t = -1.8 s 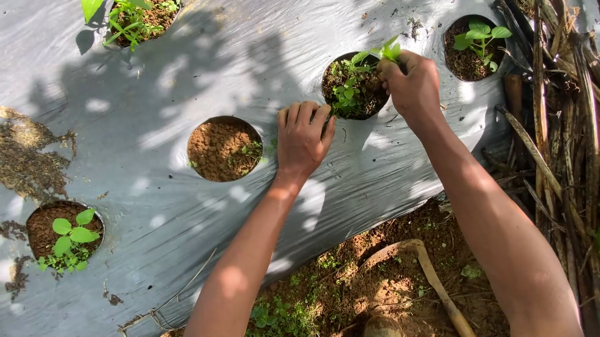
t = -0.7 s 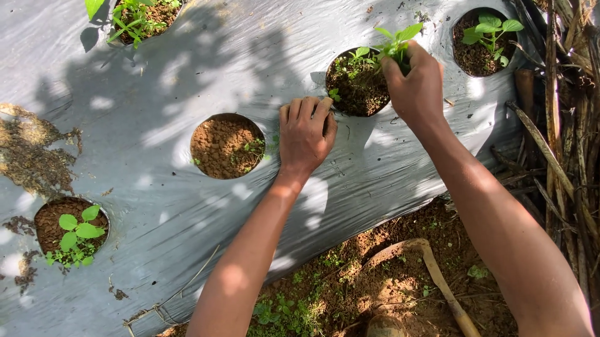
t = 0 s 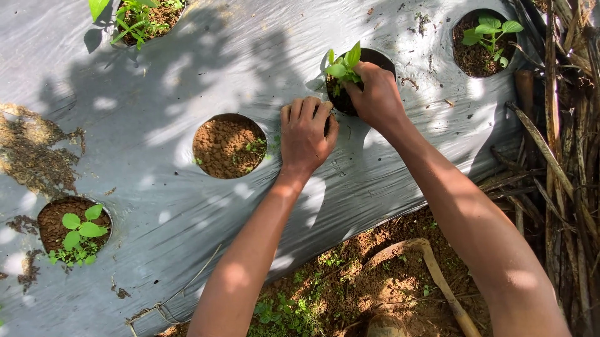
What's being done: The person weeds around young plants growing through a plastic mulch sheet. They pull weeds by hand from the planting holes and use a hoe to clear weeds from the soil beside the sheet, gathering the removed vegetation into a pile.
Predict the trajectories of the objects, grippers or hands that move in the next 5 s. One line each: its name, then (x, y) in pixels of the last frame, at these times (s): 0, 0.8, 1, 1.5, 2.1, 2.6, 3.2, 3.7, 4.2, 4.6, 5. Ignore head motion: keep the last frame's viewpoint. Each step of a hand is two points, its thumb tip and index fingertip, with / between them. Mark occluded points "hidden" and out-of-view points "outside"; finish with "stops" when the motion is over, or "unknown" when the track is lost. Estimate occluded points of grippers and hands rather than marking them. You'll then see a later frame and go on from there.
bunch of leafy weeds: (344, 66) (365, 60) (356, 63) (356, 58) (351, 58) (339, 96) (375, 59) (337, 97) (335, 99) (380, 45) (338, 65)
right hand: (346, 80)/(351, 84) (351, 81)/(378, 76) (360, 73)/(367, 78) (356, 72)/(364, 79) (351, 68)/(354, 72) (340, 103)/(344, 80) (356, 76)/(365, 76) (334, 103)/(337, 89) (328, 110)/(335, 99) (368, 61)/(371, 62) (344, 84)/(354, 51)

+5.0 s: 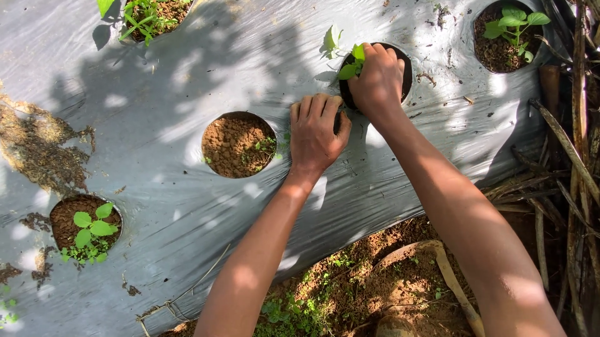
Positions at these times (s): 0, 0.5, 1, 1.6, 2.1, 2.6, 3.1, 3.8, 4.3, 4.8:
bunch of leafy weeds: (351, 60) (392, 29) (440, 90) outside outside hidden hidden hidden hidden hidden
round-leaved weed with small sprigs: (93, 227) (93, 227) (93, 227) (93, 227) (93, 227) (93, 227) (93, 227) (93, 227) (93, 227) (118, 215)
left hand: (341, 113)/(338, 104) (343, 114)/(339, 103) (347, 117)/(341, 110) (341, 124)/(342, 115) (305, 127)/(305, 122) (239, 137)/(237, 127) (278, 162)/(281, 147) (215, 130)/(219, 138) (68, 216)/(87, 216) (133, 229)/(112, 225)
right hand: (357, 79)/(367, 45) (371, 47)/(376, 44) (420, 103)/(422, 107) outside outside (417, 185)/(426, 157) (346, 209)/(345, 184) (339, 203)/(343, 179) (277, 207)/(258, 188) (279, 208)/(259, 188)

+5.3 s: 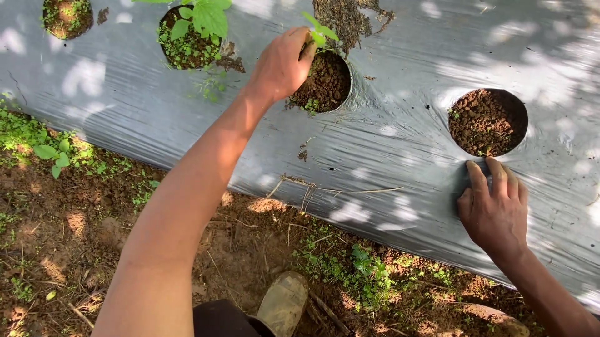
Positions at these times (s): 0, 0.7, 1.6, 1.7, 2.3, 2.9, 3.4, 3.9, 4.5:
round-leaved weed with small sprigs: (320, 33) (314, 79) (338, 98) (338, 98) (342, 56) (412, 144) (418, 262) (411, 273) (421, 269)
left hand: (315, 45)/(307, 52) (291, 96)/(288, 79) (316, 115)/(300, 108) (298, 107)/(294, 113) (325, 71)/(322, 57) (389, 146)/(400, 130) (409, 249)/(405, 244) (376, 262)/(394, 269) (489, 184)/(483, 179)
right hand: (468, 191)/(472, 163) (468, 191)/(473, 163) (467, 193)/(471, 163) (468, 192)/(470, 162) (467, 192)/(471, 163) (467, 197)/(473, 168) (457, 255)/(459, 238) (493, 285)/(492, 279) (524, 244)/(533, 231)

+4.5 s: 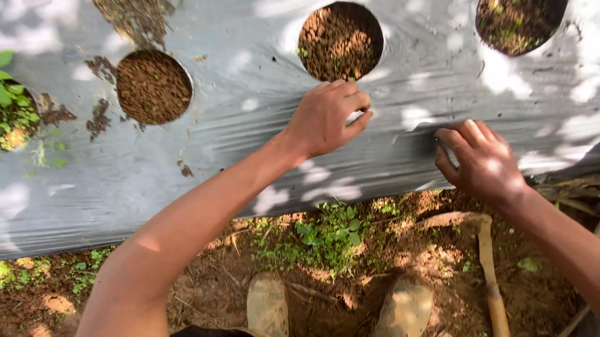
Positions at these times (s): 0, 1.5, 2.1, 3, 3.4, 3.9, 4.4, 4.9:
left hand: (368, 113)/(364, 109) outside outside outside outside outside outside outside
right hand: (439, 149)/(441, 133) outside outside outside outside stops

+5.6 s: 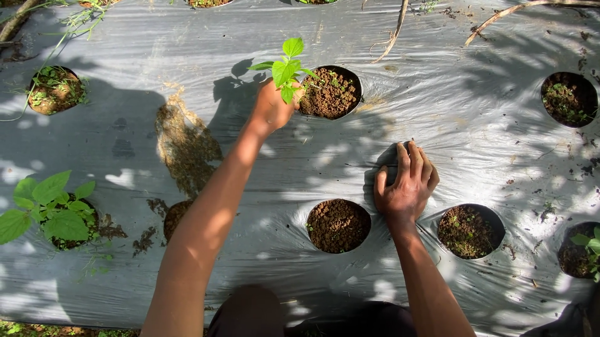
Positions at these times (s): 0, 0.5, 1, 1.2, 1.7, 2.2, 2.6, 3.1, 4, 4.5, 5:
tall weed with large pointed leaves: (286, 71) (329, 159) (324, 160) (324, 155) (331, 144) outside outside outside outside stops
left hand: (299, 92)/(299, 91) (339, 156)/(344, 145) (336, 168)/(346, 157) (339, 171)/(348, 161) (337, 136)/(337, 144) outside outside outside outside outside outside
right hand: (385, 169)/(400, 145) (383, 167)/(400, 144) (381, 190)/(392, 173) (393, 267)/(410, 250) outside outside outside outside outside outside outside

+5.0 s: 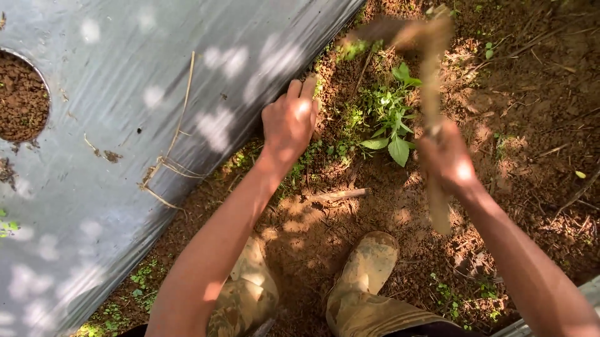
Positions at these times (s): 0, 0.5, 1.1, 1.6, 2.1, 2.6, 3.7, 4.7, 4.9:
hand hoe with wooden handle: (431, 98) (400, 125) (413, 108) (414, 107) (407, 116) (386, 111) (373, 101) (389, 98) (362, 98)
small dark green weed: (308, 126) (308, 126) (308, 126) (298, 172) (332, 160) hidden hidden hidden hidden
left hand: (315, 100)/(314, 81) (296, 103)/(305, 106) (305, 155)/(282, 157) (302, 173)/(298, 174) (334, 177)/(339, 173) (354, 195)/(352, 202) (275, 191)/(265, 189) (296, 187)/(287, 183) (282, 188)/(267, 192)
right hand: (426, 138)/(419, 143) (410, 158)/(408, 150) (426, 154)/(421, 145) (425, 152)/(423, 147) (420, 153)/(424, 153) (419, 139)/(424, 135) (393, 123)/(404, 121) (419, 125)/(423, 126) (385, 128)/(393, 133)

